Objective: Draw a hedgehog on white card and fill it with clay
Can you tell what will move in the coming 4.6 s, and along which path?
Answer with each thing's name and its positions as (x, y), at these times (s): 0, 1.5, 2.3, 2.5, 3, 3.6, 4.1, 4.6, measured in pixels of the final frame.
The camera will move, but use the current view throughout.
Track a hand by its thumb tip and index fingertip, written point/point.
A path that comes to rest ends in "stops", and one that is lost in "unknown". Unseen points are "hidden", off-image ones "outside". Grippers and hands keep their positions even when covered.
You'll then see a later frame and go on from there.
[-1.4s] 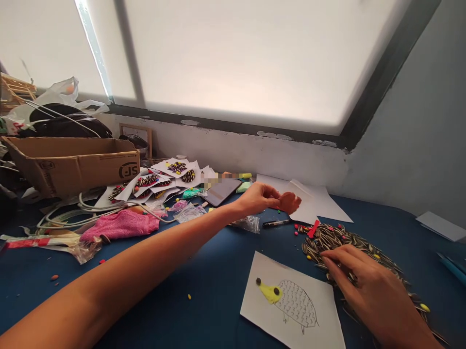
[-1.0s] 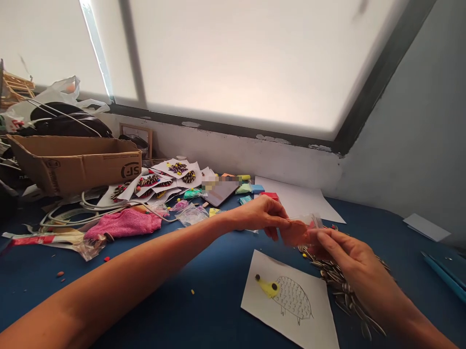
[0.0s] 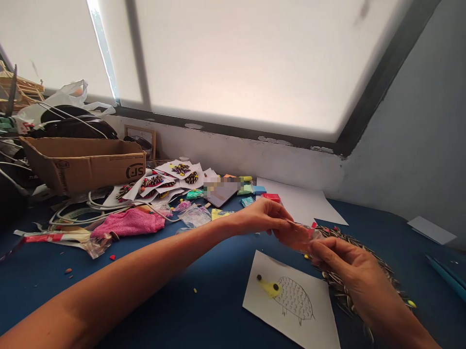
small bag of orange clay: (299, 238) (299, 252) (299, 262) (297, 249) (290, 252) (298, 238) (300, 231) (276, 233)
small bag of teal clay: (248, 202) (248, 202) (248, 202) (248, 202) (248, 202) (248, 202) (254, 208) (263, 196)
left hand: (294, 228)/(295, 228) (307, 237)/(301, 249) (317, 244)/(298, 251) (309, 227)/(294, 238) (308, 236)/(288, 242) (296, 234)/(299, 227) (246, 211)/(256, 206) (256, 197)/(259, 204)
right hand: (311, 240)/(307, 252) (307, 244)/(313, 260) (303, 251)/(304, 264) (315, 242)/(322, 249) (297, 253)/(293, 259) (312, 243)/(319, 255) (309, 234)/(309, 237) (294, 247)/(290, 242)

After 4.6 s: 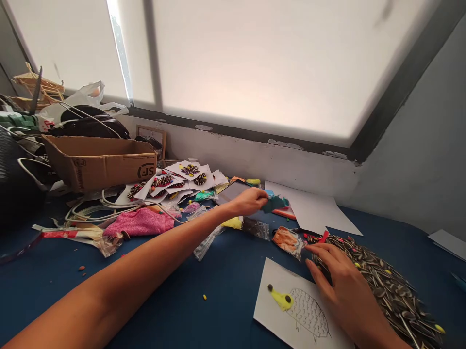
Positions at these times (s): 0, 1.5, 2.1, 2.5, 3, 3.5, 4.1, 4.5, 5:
small bag of teal clay: (275, 203) (317, 256) (321, 262) (349, 256) (341, 271) (345, 271) (348, 270) (338, 263) (326, 252)
left hand: (266, 202)/(269, 209) (317, 254)/(313, 251) (324, 258)/(316, 254) (361, 271)/(332, 264) (353, 260)/(334, 261) (328, 268)/(317, 272) (331, 265)/(320, 264) (324, 268)/(325, 260) (307, 254)/(308, 249)
right hand: (308, 258)/(302, 252) (322, 261)/(315, 267) (328, 259)/(337, 289) (331, 263)/(336, 282) (340, 261)/(342, 290) (331, 268)/(334, 290) (336, 260)/(348, 284) (336, 259)/(338, 253) (331, 266)/(326, 249)

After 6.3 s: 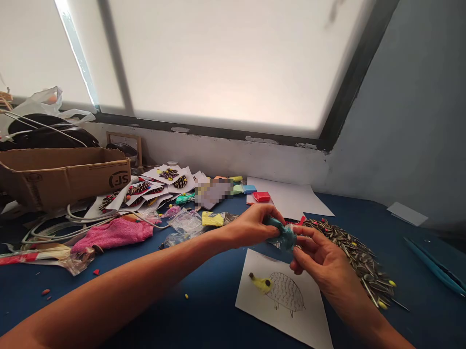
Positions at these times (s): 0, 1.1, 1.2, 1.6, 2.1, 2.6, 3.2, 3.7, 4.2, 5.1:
small bag of teal clay: (282, 236) (288, 236) (286, 233) (287, 242) (288, 241) (287, 240) (280, 242) (281, 236) (278, 225) (270, 225)
lump of teal clay: hidden hidden hidden hidden hidden hidden hidden (301, 243) (314, 229) (313, 250)
left hand: (280, 233)/(283, 226) (288, 235)/(291, 230) (292, 245)/(295, 230) (276, 238)/(277, 247) (287, 235)/(280, 242) (282, 242)/(289, 237) (285, 249)/(284, 241) (287, 238)/(282, 229) (286, 222)/(277, 225) (274, 217)/(268, 217)
right hand: (289, 242)/(290, 235) (286, 249)/(291, 237) (289, 247)/(293, 234) (288, 248)/(284, 238) (289, 248)/(288, 242) (284, 253)/(288, 244) (284, 253)/(282, 248) (293, 248)/(297, 246) (313, 230)/(309, 227) (311, 259)/(309, 253)

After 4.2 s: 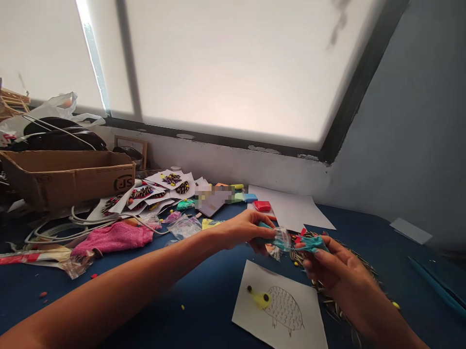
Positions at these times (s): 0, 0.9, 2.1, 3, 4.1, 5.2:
small bag of teal clay: (277, 238) (269, 237) (290, 245) (286, 242) (286, 245) (284, 247)
lump of teal clay: (313, 243) (312, 266) (325, 258) (326, 261) (321, 268) (320, 265)
left hand: (285, 235)/(276, 237) (273, 229)/(267, 228) (288, 238)/(292, 240) (290, 239)/(282, 242) (287, 248)/(289, 241) (291, 247)/(286, 245)
right hand: (312, 245)/(308, 240) (310, 274)/(308, 268) (302, 246)/(302, 248) (301, 248)/(295, 253) (293, 255)/(284, 253) (294, 255)/(285, 257)

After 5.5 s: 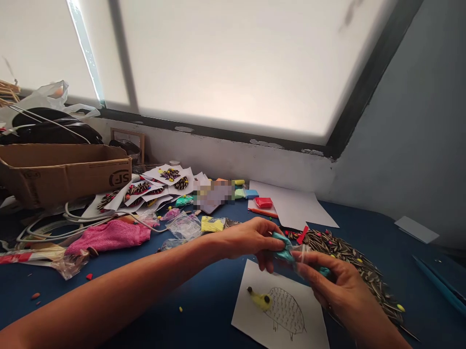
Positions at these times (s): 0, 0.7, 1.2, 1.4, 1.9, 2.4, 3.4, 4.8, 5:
small bag of teal clay: (287, 250) (290, 253) (284, 261) (290, 254) (288, 254) (291, 250) (286, 244) (288, 250) (284, 248)
lump of teal clay: (324, 271) (329, 269) (315, 276) (323, 272) (321, 274) (326, 269) (314, 252) (330, 273) (325, 264)
left hand: (300, 250)/(287, 248) (300, 245)/(288, 250) (291, 252)/(286, 247) (296, 267)/(297, 251) (290, 266)/(289, 253) (277, 254)/(289, 247) (287, 243)/(280, 242) (287, 246)/(282, 244) (280, 244)/(279, 239)
right hand: (296, 260)/(286, 260) (297, 261)/(287, 247) (285, 270)/(281, 261) (290, 269)/(287, 257) (288, 269)/(288, 262) (296, 262)/(295, 255) (314, 246)/(311, 252) (293, 267)/(301, 271) (309, 249)/(307, 259)

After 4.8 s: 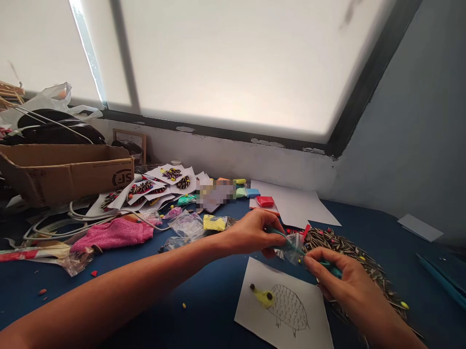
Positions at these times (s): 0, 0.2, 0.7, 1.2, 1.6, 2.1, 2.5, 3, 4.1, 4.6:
small bag of teal clay: (291, 247) (286, 245) (288, 243) (290, 242) (293, 245) (292, 258) (287, 254) (287, 240) (284, 241) (257, 229)
lump of teal clay: (333, 269) (327, 260) (333, 257) (337, 259) (340, 261) (332, 268) (343, 267) (337, 273) (331, 267) (331, 262)
left hand: (289, 244)/(284, 241) (283, 242)/(281, 236) (287, 241)/(282, 237) (294, 237)/(291, 238) (293, 237)/(295, 239) (304, 256)/(300, 249) (304, 254)/(291, 251) (295, 240)/(296, 236) (291, 218)/(277, 232) (253, 216)/(251, 223)
right hand: (296, 264)/(303, 268) (312, 246)/(309, 256) (311, 249)/(307, 243) (312, 243)/(307, 262) (310, 246)/(307, 244) (301, 258)/(298, 260) (312, 251)/(313, 259) (319, 256)/(321, 265) (303, 248)/(302, 267) (305, 248)/(299, 256)

